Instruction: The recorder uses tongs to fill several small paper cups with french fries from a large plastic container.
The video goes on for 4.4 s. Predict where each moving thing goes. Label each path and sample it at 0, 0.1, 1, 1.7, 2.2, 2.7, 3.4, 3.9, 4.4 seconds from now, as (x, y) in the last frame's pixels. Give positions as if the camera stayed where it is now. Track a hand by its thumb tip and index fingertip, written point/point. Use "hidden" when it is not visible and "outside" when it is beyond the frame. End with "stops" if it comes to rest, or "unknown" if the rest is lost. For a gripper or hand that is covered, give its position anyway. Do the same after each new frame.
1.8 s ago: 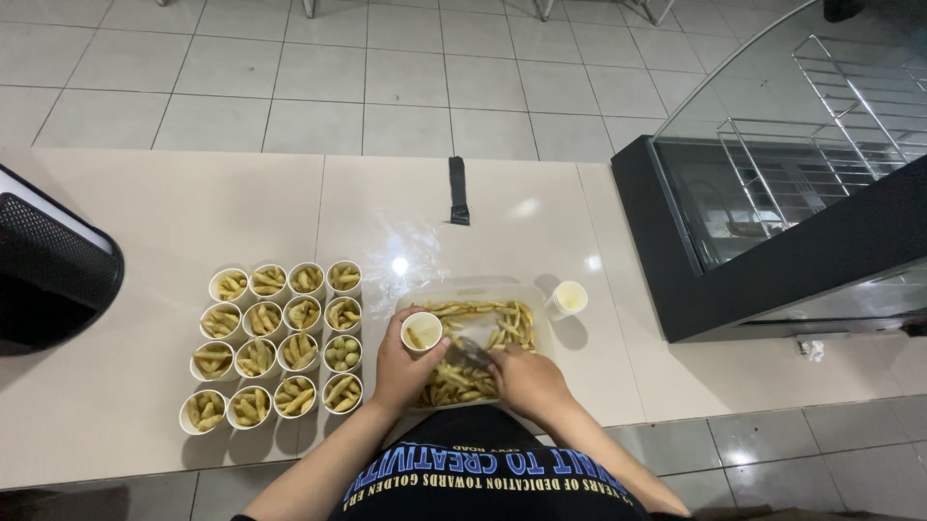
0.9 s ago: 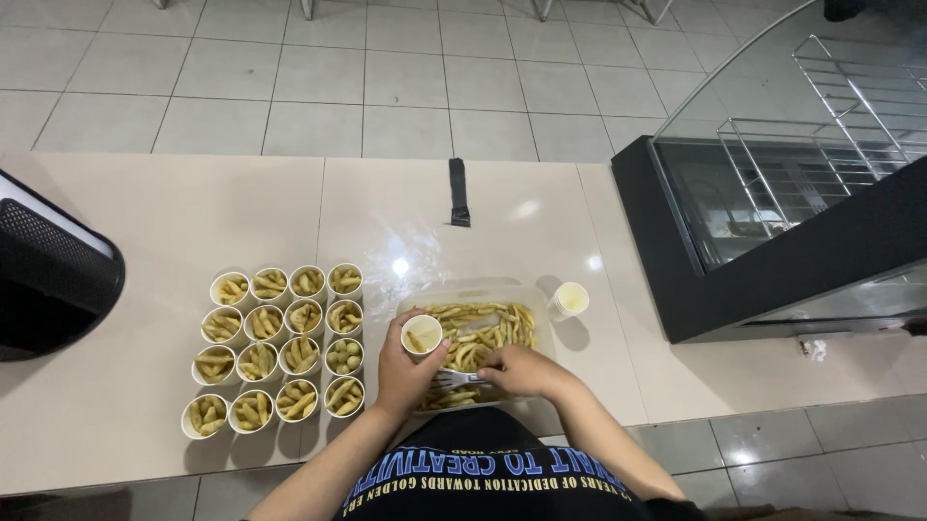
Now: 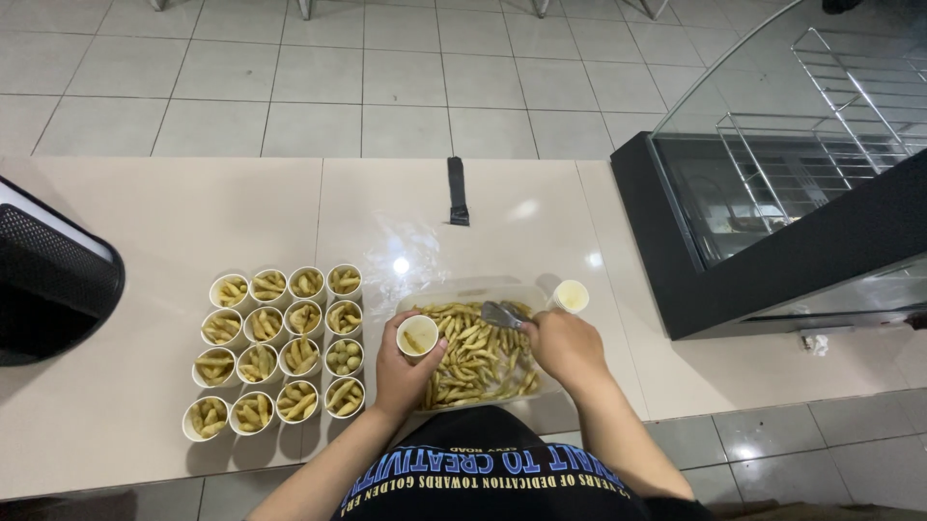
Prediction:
metal tongs: (511, 318) (504, 318) (525, 337) (482, 380) (540, 335) (529, 342) (517, 322) (475, 327) (504, 352)
right hand: (523, 328)/(533, 333) (518, 330)/(522, 327) (542, 350)/(535, 344) (500, 387)/(494, 380) (558, 350)/(551, 344) (545, 353)/(539, 346) (535, 335)/(533, 327) (505, 349)/(496, 329) (517, 363)/(523, 363)

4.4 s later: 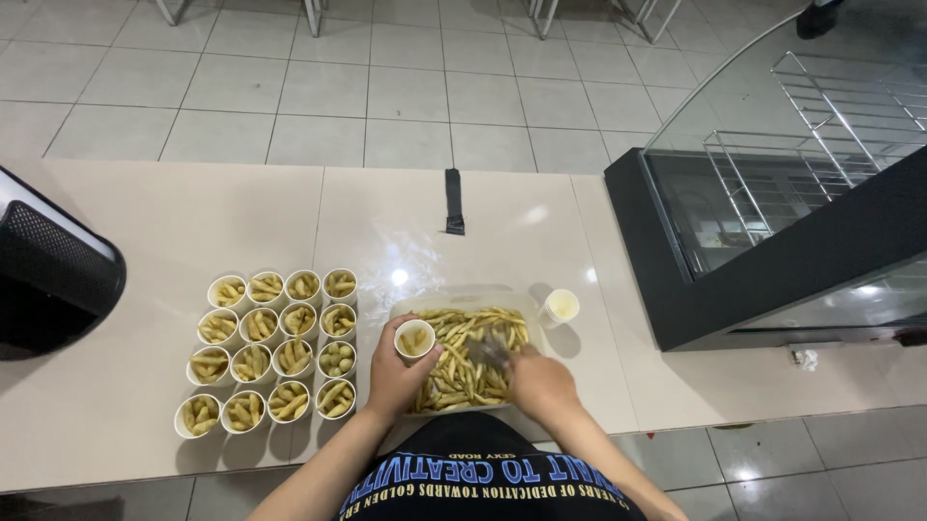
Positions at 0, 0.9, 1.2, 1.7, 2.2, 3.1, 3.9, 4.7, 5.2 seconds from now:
metal tongs: (497, 356) (509, 385) (472, 392) (458, 368) (525, 330) (489, 356) (515, 343) (538, 357) (463, 385)
right hand: (509, 367)/(515, 368) (522, 380)/(548, 384) (489, 387)/(499, 389) (474, 368)/(476, 375) (533, 343)/(546, 346) (516, 370)/(490, 361) (536, 356)/(532, 344) (553, 360)/(564, 372) (485, 386)/(488, 380)

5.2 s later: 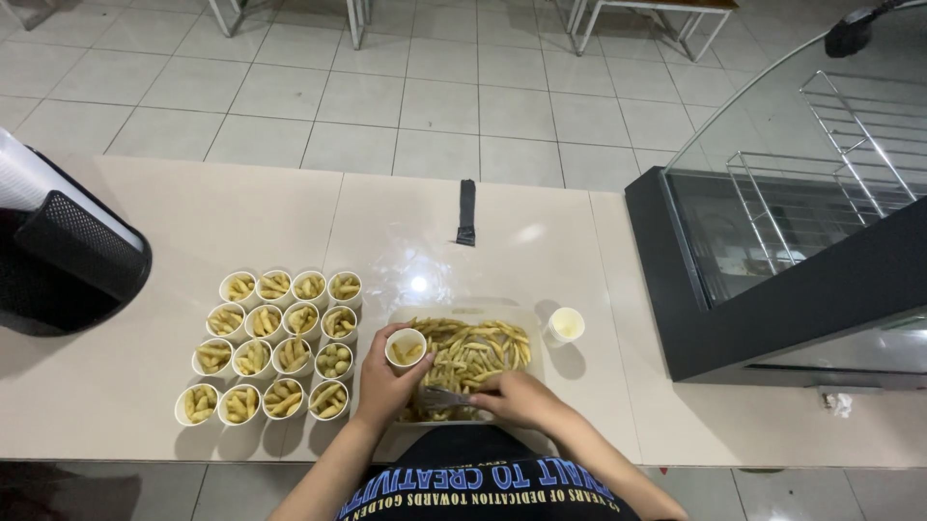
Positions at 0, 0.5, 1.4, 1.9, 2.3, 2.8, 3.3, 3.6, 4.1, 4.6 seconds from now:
white paper cup: (406, 349) (405, 348) (403, 349) (405, 347) (402, 347) (404, 346) (403, 346) (404, 347) (402, 346) (386, 350)
metal tongs: (450, 398) (455, 370) (456, 371) (527, 341) (506, 380) (464, 371) (513, 346) (526, 348) (528, 370) (515, 398)
left hand: (429, 357)/(408, 327) (429, 358)/(407, 328) (428, 358)/(406, 329) (428, 357)/(406, 327) (427, 355)/(404, 327) (427, 357)/(406, 326) (427, 355)/(405, 325) (428, 355)/(406, 326) (427, 355)/(404, 326) (411, 358)/(388, 330)
right hand: (472, 401)/(477, 395) (472, 377)/(468, 381) (467, 386)/(461, 370) (541, 358)/(540, 348) (536, 389)/(520, 382) (481, 389)/(466, 366) (536, 367)/(520, 346) (545, 366)/(529, 348) (541, 381)/(547, 377) (530, 400)/(544, 400)

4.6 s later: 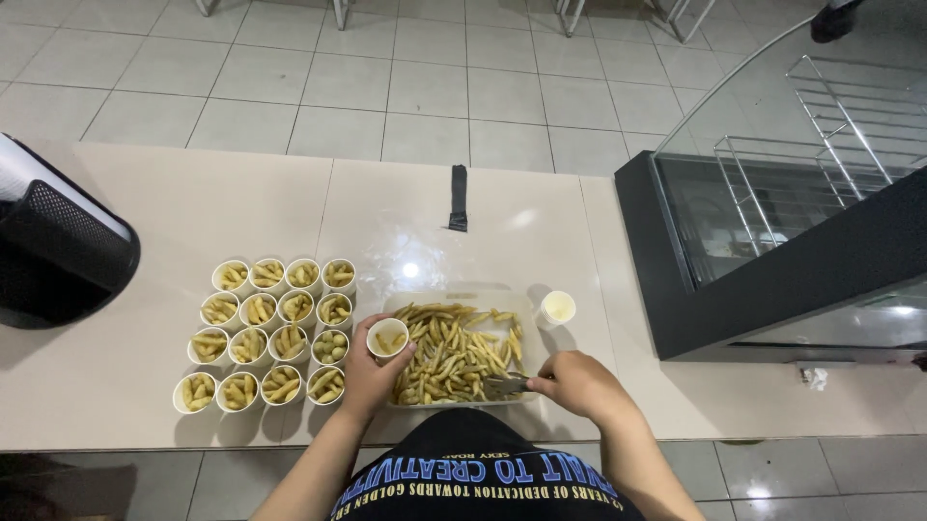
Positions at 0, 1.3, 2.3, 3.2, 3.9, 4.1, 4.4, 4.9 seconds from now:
metal tongs: (514, 384) (459, 337) (508, 325) (501, 343) (472, 323) (458, 335) (448, 349) (504, 316)
right hand: (529, 385)/(542, 385) (481, 347)/(479, 342) (522, 349)/(521, 338) (516, 362)/(514, 349) (492, 345)/(487, 321) (480, 349)/(466, 333) (475, 365)/(461, 348) (525, 341)/(520, 323)

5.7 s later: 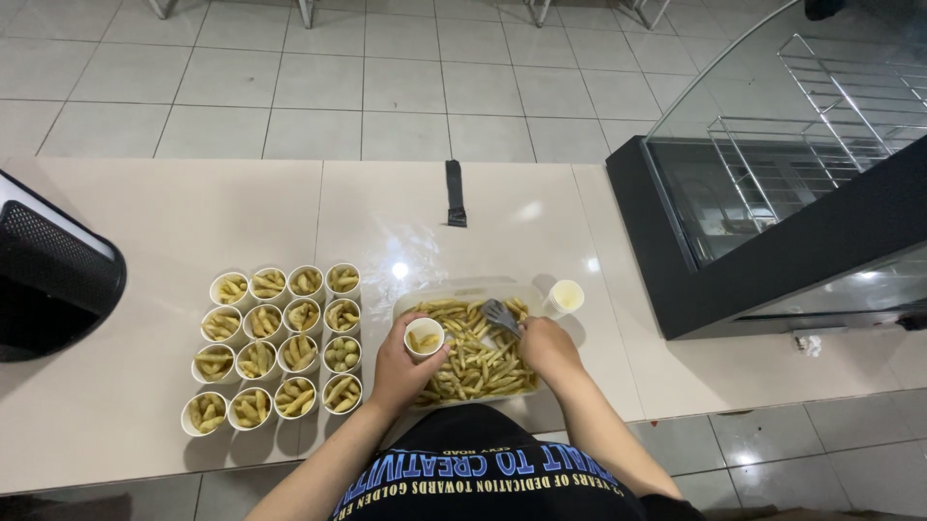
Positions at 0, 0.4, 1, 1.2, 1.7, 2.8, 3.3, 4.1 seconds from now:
metal tongs: (505, 320) (492, 320) (504, 316) (498, 321) (495, 323) (505, 318) (510, 342) (459, 380)
right hand: (522, 327)/(525, 333) (509, 329)/(508, 331) (526, 332)/(522, 325) (522, 337)/(517, 327) (521, 340)/(515, 330) (522, 336)/(524, 326) (526, 352)/(535, 353) (473, 376)/(472, 373)

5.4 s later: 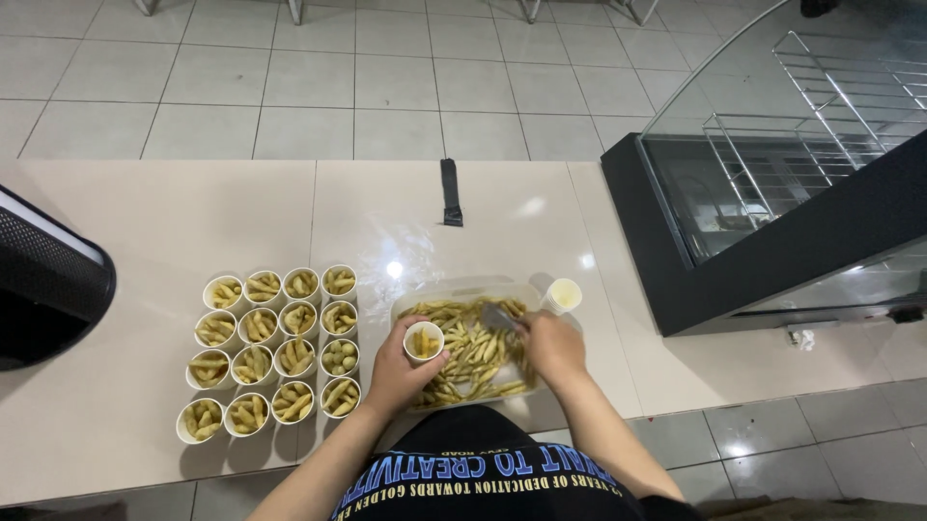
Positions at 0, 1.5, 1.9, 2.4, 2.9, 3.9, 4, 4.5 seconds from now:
metal tongs: (505, 320) (457, 379) (472, 330) (481, 322) (517, 313) (517, 355) (510, 335) (481, 327)
right hand: (517, 328)/(522, 325) (468, 375)/(474, 373) (492, 331)/(498, 333) (494, 333)/(502, 327) (533, 325)/(532, 320) (532, 357)/(534, 357) (529, 344)/(529, 340) (499, 340)/(498, 332)

